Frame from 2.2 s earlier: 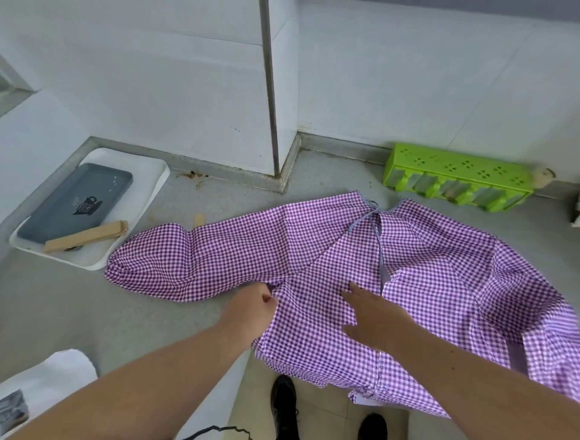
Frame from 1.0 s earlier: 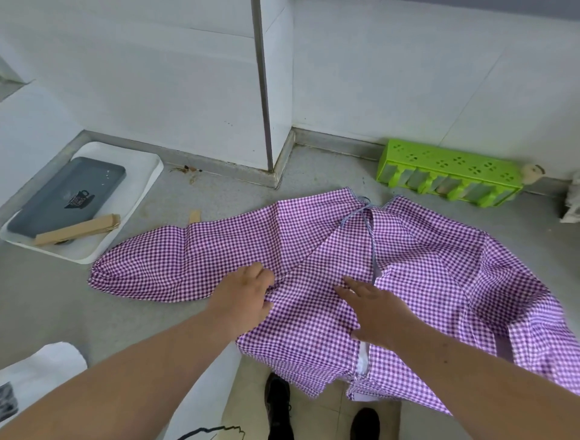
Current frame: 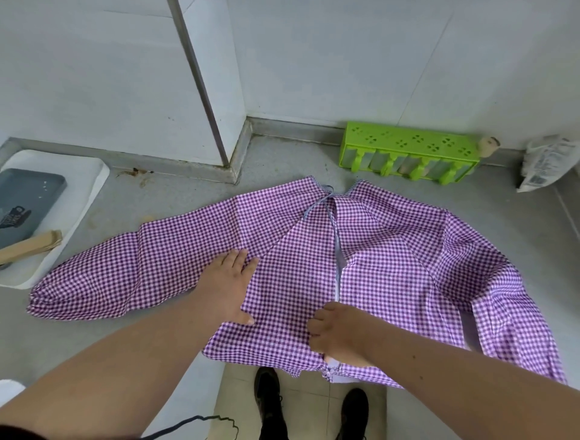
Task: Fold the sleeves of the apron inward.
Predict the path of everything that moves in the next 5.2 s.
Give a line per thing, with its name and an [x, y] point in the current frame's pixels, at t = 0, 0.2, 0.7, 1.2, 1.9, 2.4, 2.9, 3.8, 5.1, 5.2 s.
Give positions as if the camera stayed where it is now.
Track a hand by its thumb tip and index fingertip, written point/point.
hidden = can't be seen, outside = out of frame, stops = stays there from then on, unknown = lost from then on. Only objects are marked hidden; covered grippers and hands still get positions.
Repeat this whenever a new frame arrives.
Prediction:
purple gingham long-sleeved apron: [326, 277] [327, 277] [334, 279] [333, 282] [350, 282] [365, 286] [415, 289] [418, 293] [366, 288] [366, 288]
left hand: [255, 316]/[255, 251] [257, 321]/[258, 251] [281, 322]/[291, 256] [285, 331]/[295, 260] [375, 292]/[372, 260] [400, 284]/[399, 262] [491, 239]/[518, 199] [507, 239]/[500, 229] [349, 247]/[336, 210] [346, 249]/[334, 212]
right hand: [337, 356]/[325, 347] [337, 352]/[326, 343] [356, 351]/[333, 339] [340, 340]/[331, 334] [552, 347]/[542, 333] outside/[573, 342] outside outside [433, 280]/[443, 247] [421, 271]/[417, 243]

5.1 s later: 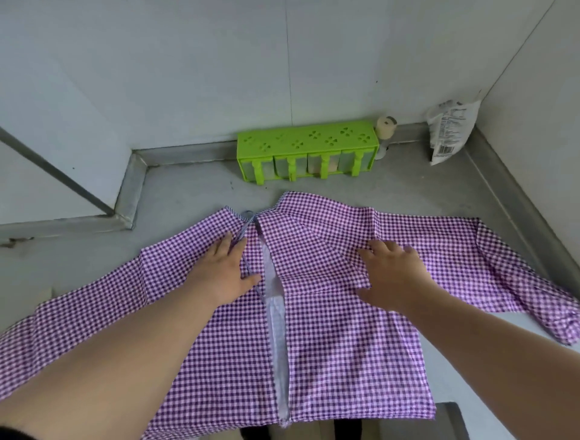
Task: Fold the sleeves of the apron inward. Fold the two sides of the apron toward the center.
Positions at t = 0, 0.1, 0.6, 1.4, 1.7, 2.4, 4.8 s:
purple gingham long-sleeved apron: [285, 313] [284, 315] [272, 310] [269, 302] [271, 302] [260, 322] hidden
left hand: [261, 271]/[242, 232] [257, 274]/[241, 235] [254, 271]/[239, 224] [225, 176]/[215, 170] [210, 238]/[196, 237] [173, 195]/[163, 220] unknown
right hand: [352, 287]/[359, 246] [335, 282]/[329, 250] [287, 329]/[284, 324] [279, 269]/[269, 246] [319, 215]/[308, 192] [331, 212]/[338, 218] unknown

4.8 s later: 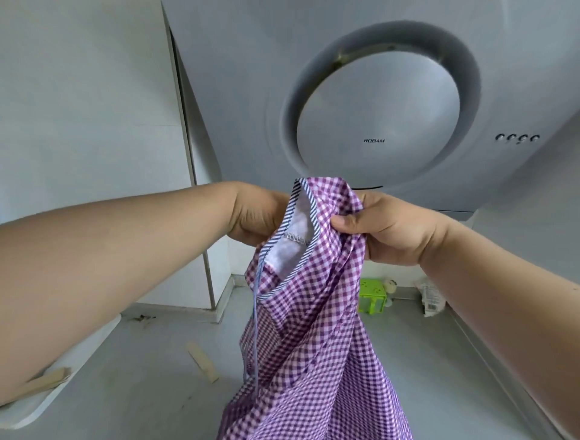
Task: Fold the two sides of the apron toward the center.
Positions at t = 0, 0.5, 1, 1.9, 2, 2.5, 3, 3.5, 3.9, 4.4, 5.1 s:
purple gingham long-sleeved apron: [313, 336] [305, 324] [300, 355] [262, 374] [252, 372] [209, 378] [281, 389] [359, 394] [380, 400] [371, 410] [367, 407]
left hand: [301, 258]/[313, 266] [253, 215]/[240, 220] [302, 257]/[296, 223] [232, 236]/[218, 248] [220, 234]/[206, 246] [182, 245]/[168, 256] [269, 279]/[257, 285] [339, 296]/[326, 301] [359, 318]/[351, 321] [331, 330]/[321, 335] [323, 332]/[324, 331]
right hand: [325, 230]/[308, 228] [375, 235]/[369, 229] [323, 245]/[319, 251] [282, 295]/[276, 315] [263, 313]/[263, 329] [287, 372]/[288, 366] [403, 336]/[420, 352] [478, 348]/[474, 348] [410, 355]/[406, 347] [387, 384]/[399, 366] [362, 361]/[371, 351]

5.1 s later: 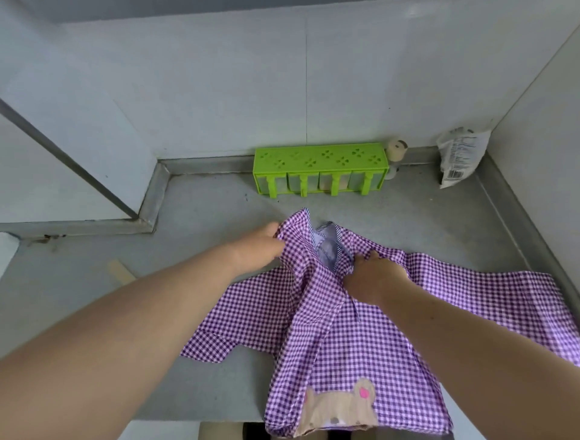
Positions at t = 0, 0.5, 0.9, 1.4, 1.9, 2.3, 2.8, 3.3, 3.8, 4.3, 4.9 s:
purple gingham long-sleeved apron: [349, 331] [342, 330] [323, 322] [317, 318] [319, 320] [317, 321] [308, 321] [296, 324] [292, 322] [288, 325] [275, 327]
left hand: [286, 245]/[290, 238] [247, 294]/[237, 296] [195, 292]/[199, 289] [216, 303]/[217, 302] [237, 293]/[243, 299] [202, 283]/[206, 299] [157, 333]/[166, 317] [167, 300]/[177, 297] [215, 328]/[221, 323] [169, 330]/[151, 345] [100, 288]/[77, 307]
right hand: [345, 270]/[360, 250] [324, 291]/[362, 248] [317, 285]/[359, 258] [310, 286]/[355, 278] [312, 286]/[360, 266] [305, 281]/[363, 267] [312, 283]/[358, 253] [266, 294]/[290, 265] [257, 322]/[293, 257] stops

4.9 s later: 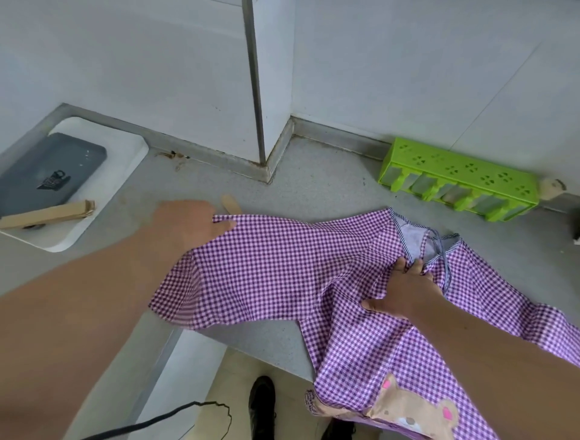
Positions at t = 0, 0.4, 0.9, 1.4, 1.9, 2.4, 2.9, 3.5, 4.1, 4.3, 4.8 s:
purple gingham long-sleeved apron: [390, 318] [390, 319] [402, 320] [399, 317] [408, 313] [407, 316] [406, 319] [403, 320] [391, 310] [382, 301] [394, 304]
left hand: [236, 218]/[208, 228] [288, 316]/[266, 327] [314, 330]/[312, 332] [317, 353]/[302, 343] [306, 332]/[302, 343] [309, 380]/[314, 351] [284, 375]/[280, 373] [284, 370]/[253, 369] [265, 277]/[271, 252] [310, 294]/[316, 260] [310, 341]/[326, 266]
right hand: [357, 302]/[403, 254] [357, 300]/[404, 253] [364, 303]/[405, 251] [371, 295]/[410, 243] [358, 346]/[403, 283] [372, 341]/[401, 269] [378, 341]/[402, 268] [381, 338]/[404, 266] [375, 339]/[388, 273] [366, 320]/[380, 260] [421, 353]/[457, 302]

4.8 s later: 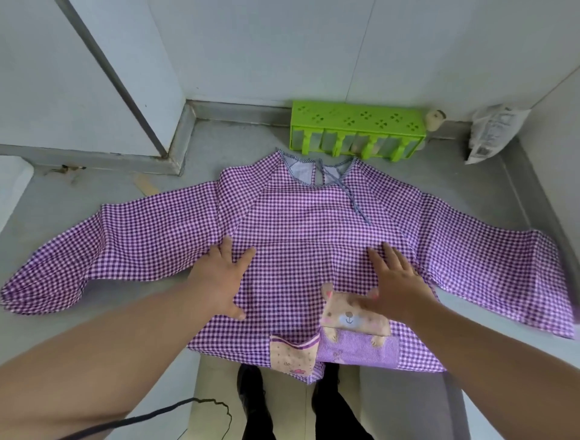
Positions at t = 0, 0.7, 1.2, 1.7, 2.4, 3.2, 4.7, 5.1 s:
purple gingham long-sleeved apron: [317, 259] [320, 256] [312, 257] [302, 266] [293, 261] [315, 263] [323, 267] [323, 271]
left hand: [249, 315]/[251, 242] [250, 296]/[234, 234] [225, 284]/[212, 236] [152, 256]/[146, 264] [99, 252]/[104, 253] [250, 262]/[259, 243] [228, 263]/[237, 247] [219, 257]/[240, 229]
right hand: [344, 295]/[373, 241] [376, 292]/[399, 230] [310, 309]/[303, 237] [258, 273]/[264, 213] [258, 275]/[264, 213] [316, 234]/[313, 230] [381, 249]/[379, 243] [367, 263]/[380, 231]

